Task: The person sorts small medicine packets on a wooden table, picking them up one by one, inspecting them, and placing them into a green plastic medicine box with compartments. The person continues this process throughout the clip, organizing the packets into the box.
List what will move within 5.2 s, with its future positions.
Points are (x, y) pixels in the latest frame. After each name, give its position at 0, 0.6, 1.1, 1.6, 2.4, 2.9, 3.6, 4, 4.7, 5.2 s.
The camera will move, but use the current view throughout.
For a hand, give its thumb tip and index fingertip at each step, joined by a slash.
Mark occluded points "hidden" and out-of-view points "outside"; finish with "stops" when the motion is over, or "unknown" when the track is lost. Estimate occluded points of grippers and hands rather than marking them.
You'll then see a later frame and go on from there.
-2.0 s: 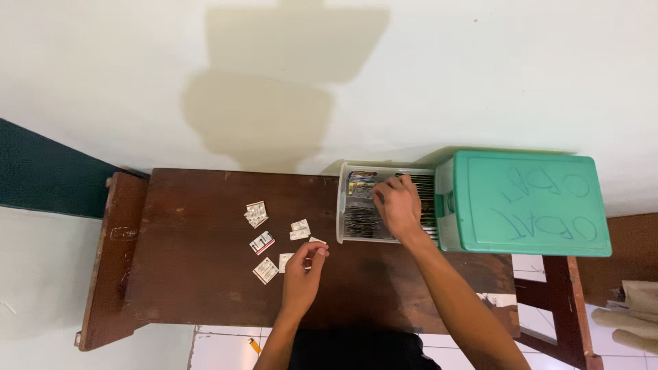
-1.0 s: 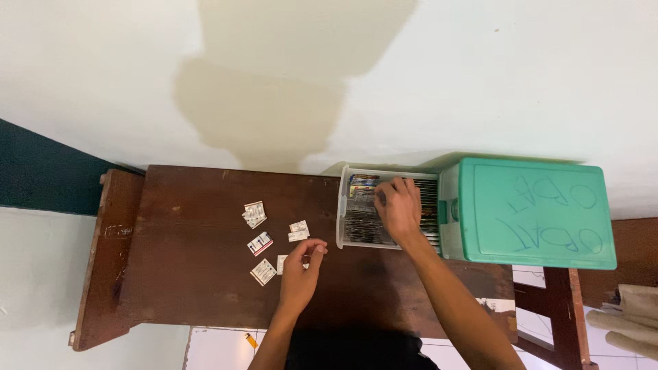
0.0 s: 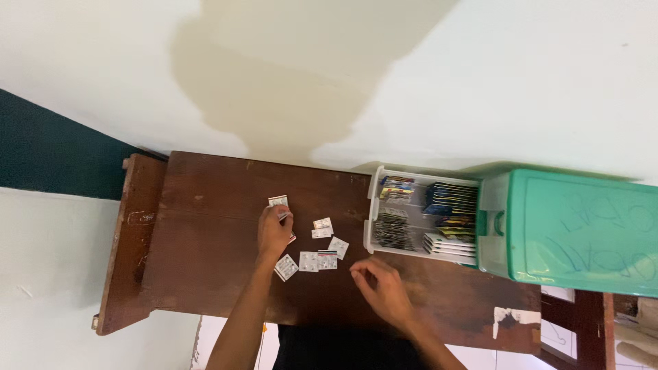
small white medicine packet bunch: (279, 206) (292, 213) (322, 239) (335, 244) (398, 280) (416, 286) (428, 288) (422, 279) (418, 252) (421, 215)
left hand: (290, 214)/(286, 209) (301, 224)/(290, 202) (325, 249)/(317, 224) (341, 249)/(326, 219) (395, 293)/(384, 248) (401, 293)/(400, 256) (405, 283)/(411, 261) (400, 276)/(407, 259) (388, 260)/(392, 240) (375, 248)/(382, 236)
right hand: (353, 272)/(352, 267) (341, 273)/(340, 270) (350, 286)/(348, 282) (359, 291)/(358, 286) (396, 278)/(390, 273) (411, 278)/(403, 275) (415, 275)/(416, 259) (415, 269)/(414, 261) (420, 252)/(419, 244) (427, 218)/(428, 211)

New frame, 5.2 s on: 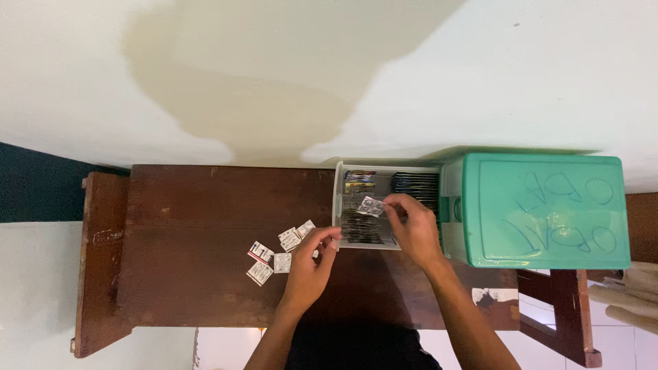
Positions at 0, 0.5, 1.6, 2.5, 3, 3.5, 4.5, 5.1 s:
small white medicine packet bunch: (371, 207) (366, 202) (386, 198) (363, 192) (361, 198) stops
left hand: (335, 243)/(341, 230) (330, 241)/(336, 231) (360, 221)/(346, 205) (359, 227)/(348, 204) (358, 228)/(347, 205) (358, 227)/(348, 206) (345, 227)/(336, 202) (292, 247)/(282, 230)
right hand: (387, 208)/(388, 200) (382, 200)/(383, 194) (403, 200)/(404, 193) (375, 201)/(378, 197) (373, 206)/(376, 199) (373, 210)/(373, 207) (374, 212)/(374, 205) (337, 267)/(335, 260)

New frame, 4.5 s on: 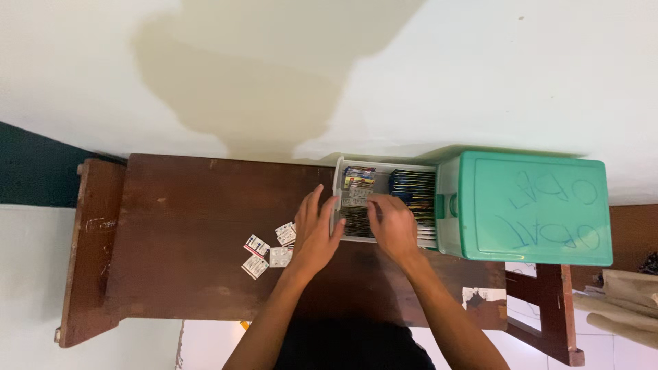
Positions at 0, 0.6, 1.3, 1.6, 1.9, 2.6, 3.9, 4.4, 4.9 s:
small white and silver medicine packet: (286, 233) (286, 236) (289, 236) (290, 239) (286, 246) (287, 247) (348, 251) (355, 246) (355, 237)
left hand: (343, 221)/(335, 196) (288, 241)/(278, 225) (289, 248)/(284, 226) (289, 251)/(284, 229) (286, 255)/(280, 234) (290, 258)/(280, 234) (343, 260)/(341, 239) (347, 255)/(346, 243) (347, 244)/(345, 236)
right hand: (371, 207)/(372, 200) (334, 259)/(332, 252) (334, 275)/(332, 268) (333, 275)/(331, 269) (331, 272)/(330, 266) (320, 270)/(318, 265) (357, 262)/(354, 257) (370, 249)/(366, 242) (372, 237)/(369, 229)

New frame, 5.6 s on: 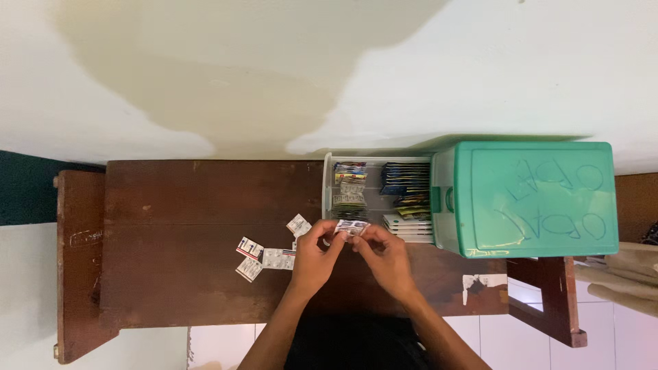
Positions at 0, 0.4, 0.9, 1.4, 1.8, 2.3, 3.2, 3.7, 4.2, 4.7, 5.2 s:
small white and silver medicine packet: (351, 228) (357, 208) (353, 196) (351, 196) (352, 194) (352, 194) (348, 198) stops
left hand: (345, 234)/(341, 227) (334, 229)/(332, 221) (328, 229)/(329, 225) (325, 230)/(326, 227) (319, 234)/(322, 231) (313, 243)/(316, 240) (304, 245)/(307, 241) (301, 246)/(301, 243) (283, 253)/(281, 248) (283, 266)/(274, 251) (289, 271)/(273, 249)
right hand: (356, 241)/(355, 239) (374, 213)/(370, 205) (370, 197)/(370, 188) (367, 196)/(367, 190) (367, 195)/(369, 188) (368, 194)/(369, 188) (325, 267)/(323, 259) (320, 275)/(317, 261) (318, 271)/(316, 250) (316, 268)/(312, 247) (316, 269)/(310, 246)

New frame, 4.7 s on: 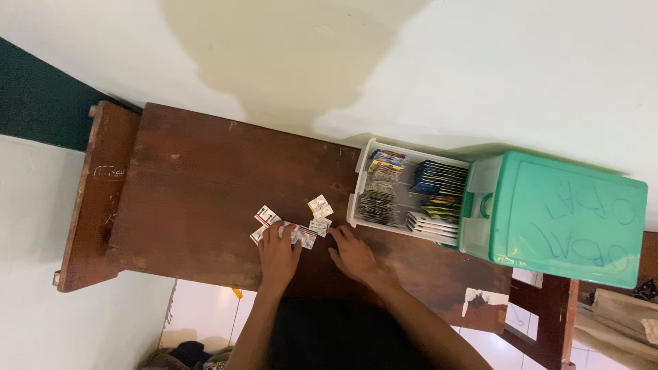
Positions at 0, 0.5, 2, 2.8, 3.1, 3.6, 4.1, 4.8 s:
white medicine packet with red and blue stripe: (305, 237) (305, 237) (311, 242) (344, 235) (342, 236) (348, 236) (377, 228) (361, 237)
left hand: (299, 242)/(293, 225) (302, 248)/(291, 224) (311, 253)/(304, 231) (347, 247)/(340, 224) (347, 249)/(340, 225) (352, 254)/(346, 226) (359, 248)/(361, 226) (355, 239)/(352, 243)
right hand: (331, 251)/(330, 230) (330, 252)/(329, 229) (341, 262)/(343, 239) (344, 255)/(340, 238) (342, 256)/(336, 244) (356, 245)/(346, 238) (384, 231)/(376, 233) (367, 242)/(361, 245)

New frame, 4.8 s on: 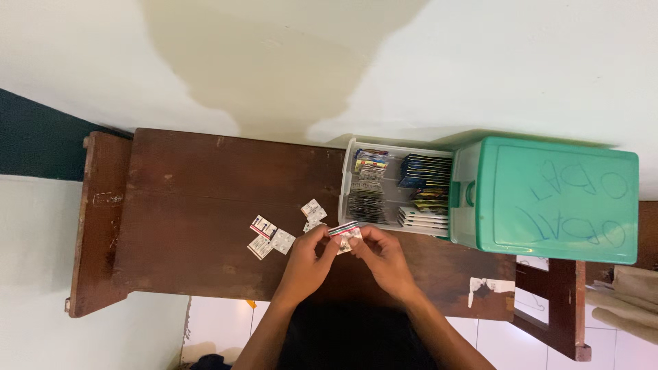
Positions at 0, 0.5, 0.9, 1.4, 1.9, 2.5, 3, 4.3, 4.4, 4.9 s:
right hand: (352, 240)/(347, 244) (352, 240)/(346, 241) (355, 237)/(347, 239) (352, 238)/(347, 237) (353, 235)/(347, 236) (355, 234)/(350, 236) (351, 235)/(349, 236) (365, 239)/(372, 230) (366, 234)/(373, 231) (368, 233)/(373, 220)

